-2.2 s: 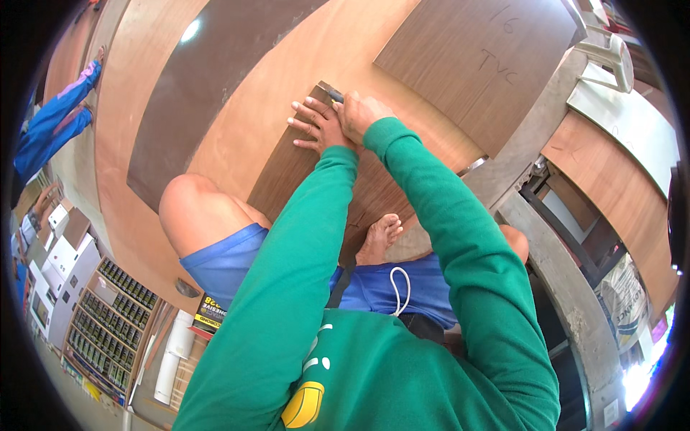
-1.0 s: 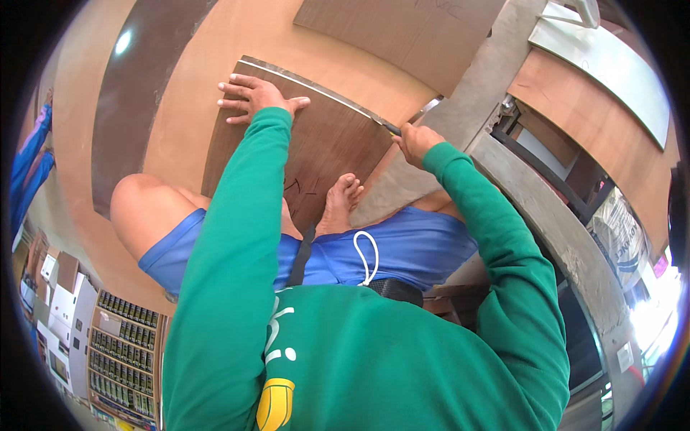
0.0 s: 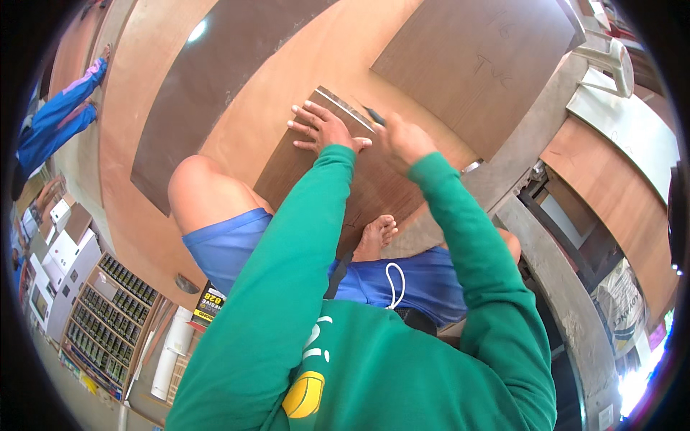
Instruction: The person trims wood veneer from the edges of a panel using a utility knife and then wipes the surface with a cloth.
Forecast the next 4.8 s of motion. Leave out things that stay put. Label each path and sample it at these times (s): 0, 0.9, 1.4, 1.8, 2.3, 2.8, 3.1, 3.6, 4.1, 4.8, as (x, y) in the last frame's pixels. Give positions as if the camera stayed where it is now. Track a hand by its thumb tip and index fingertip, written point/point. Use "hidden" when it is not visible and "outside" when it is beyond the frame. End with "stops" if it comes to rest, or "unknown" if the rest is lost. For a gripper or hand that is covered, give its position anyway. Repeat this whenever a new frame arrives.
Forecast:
black and yellow utility knife: (376, 116) (334, 98) (408, 158) (463, 209) (338, 100) (330, 97) (343, 109) (438, 187) (454, 156) (317, 85)
thin brown veneer strips: (350, 109) (350, 109) (350, 109) (350, 109) (350, 109) (350, 109) (350, 109) (350, 109) (350, 109) (363, 114)
left hand: (362, 141)/(304, 107) (356, 132)/(305, 104) (363, 141)/(303, 103) (362, 140)/(303, 103) (347, 130)/(302, 105) (357, 134)/(305, 104) (345, 122)/(298, 103) (362, 141)/(302, 105) (366, 140)/(306, 102) (357, 135)/(300, 104)
right hand: (380, 129)/(394, 133) (334, 110)/(349, 114) (409, 169)/(423, 171) (462, 215)/(473, 220) (340, 107)/(357, 110) (332, 108)/(348, 113) (343, 122)/(360, 127) (436, 195)/(448, 196) (444, 169)/(458, 165) (323, 86)/(320, 73)

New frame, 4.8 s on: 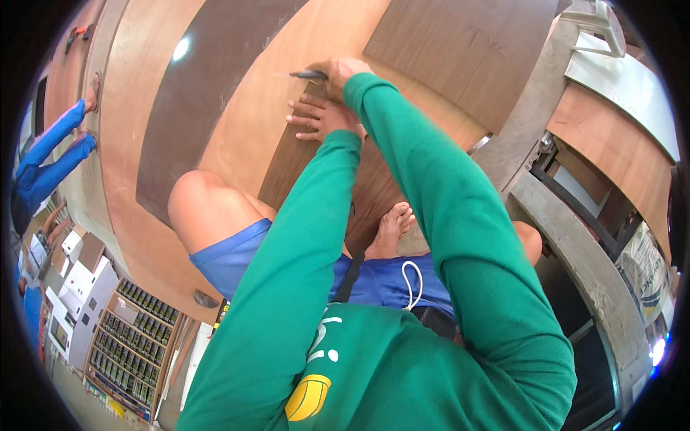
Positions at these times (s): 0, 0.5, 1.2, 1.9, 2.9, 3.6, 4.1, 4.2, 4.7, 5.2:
black and yellow utility knife: (315, 75) (356, 74) (531, 156) (641, 280) hidden hidden hidden hidden hidden hidden
thin brown veneer strips: (381, 108) (377, 103) (545, 127) (594, 191) (577, 221) (671, 252) hidden hidden hidden hidden
right hand: (321, 75)/(316, 62) (359, 86)/(369, 78) (590, 89)/(584, 93) (654, 274)/(651, 270) unknown

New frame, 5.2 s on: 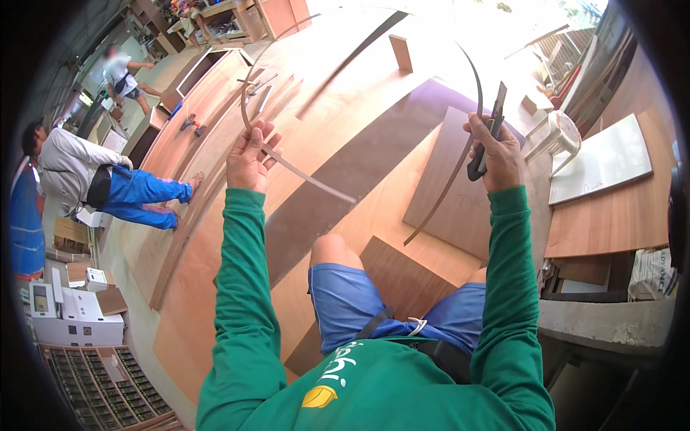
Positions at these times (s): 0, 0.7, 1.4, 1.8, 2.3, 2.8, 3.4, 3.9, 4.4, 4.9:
black and yellow utility knife: (488, 135) (464, 128) (376, 155) (382, 191) (388, 218) (508, 208) hidden hidden hidden hidden
thin brown veneer strips: (388, 15) (318, 45) (300, 131) (337, 151) (345, 183) (446, 183) (552, 254) (533, 253) stops
left hand: (256, 131)/(261, 125) (305, 175)/(304, 157) (317, 161)/(319, 123) (371, 178)/(374, 169) (335, 154)/(339, 168) (359, 190)/(356, 185) (311, 258)/(322, 264) (323, 229)/(319, 230) (365, 250)/(358, 241) (365, 250)/(359, 240)
right hand: (474, 117)/(473, 118) (448, 111)/(442, 112) (357, 162)/(362, 154) (365, 195)/(367, 185) (389, 216)/(392, 203) (507, 208)/(513, 197) (521, 310)/(530, 311) (483, 369)/(481, 377) (439, 423)/(432, 430) (418, 429)/outside

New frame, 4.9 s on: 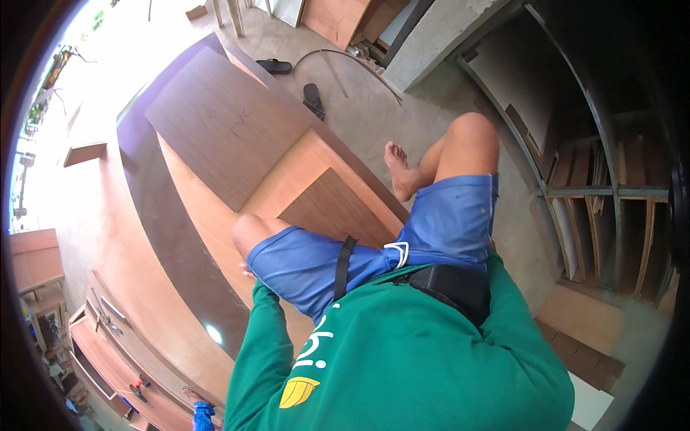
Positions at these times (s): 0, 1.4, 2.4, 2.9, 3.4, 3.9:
black and yellow utility knife: hidden (474, 59) (449, 47) outside outside outside
left hand: (262, 257)/(250, 260) (247, 255)/(258, 267) (253, 202)/(259, 215) (187, 120)/(189, 123) (271, 154)/(277, 158) (249, 142)/(257, 145)
right hand: (474, 241)/(479, 248) (475, 59)/(478, 63) (453, 45)/(459, 51) outside outside outside

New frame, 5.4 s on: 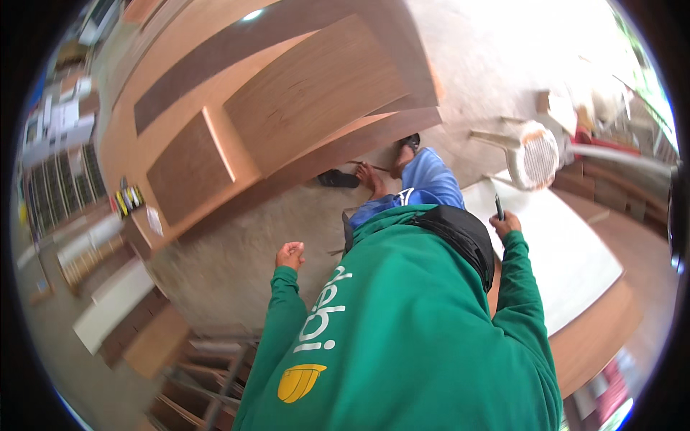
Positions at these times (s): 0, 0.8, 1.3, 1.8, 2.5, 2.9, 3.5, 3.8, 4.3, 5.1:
black and yellow utility knife: (500, 210) (505, 99) (465, 92) (473, 113) (397, 139) (301, 166) (243, 194) (193, 204) (187, 239) (150, 236)
left hand: (303, 245)/(301, 245) (353, 262)/(353, 263) (382, 239)/(385, 241) (374, 237)/(377, 240) (349, 290)/(348, 290) (357, 291)/(359, 291) (280, 321)/(283, 317) (258, 304)/(264, 303) (213, 320)/(216, 319) (185, 306)/(187, 306)
right hand: (492, 220)/(496, 221) (483, 113)/(491, 123) (461, 98)/(463, 106) (473, 123)/(474, 122) (405, 139)/(412, 142) (312, 163)/(318, 162) (251, 190)/(257, 191) (197, 207)/(201, 210) (184, 244)/(189, 238) (159, 226)/(157, 219)

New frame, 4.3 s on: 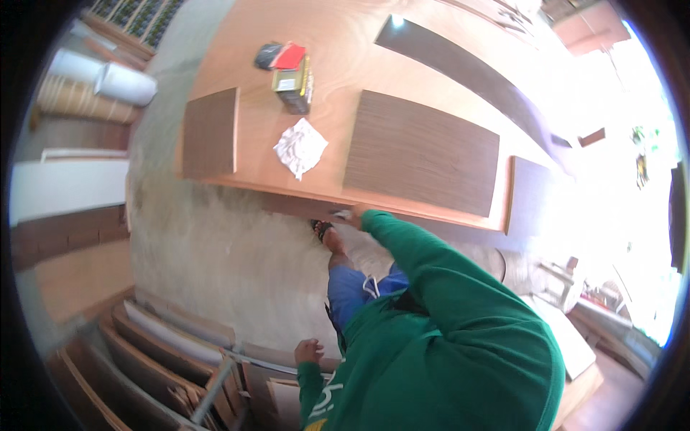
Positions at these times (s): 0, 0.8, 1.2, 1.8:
black and yellow utility knife: (343, 214) (245, 152) stops
crumpled white cloth: (301, 148) (289, 150) (322, 218) (418, 241)
left hand: (314, 344)/(315, 343) (271, 307)/(272, 307) (293, 231)/(289, 225) (352, 186)/(337, 172)
right hand: (343, 219)/(353, 216) (296, 158)/(298, 146) (338, 218)/(340, 213) (423, 247)/(425, 245)

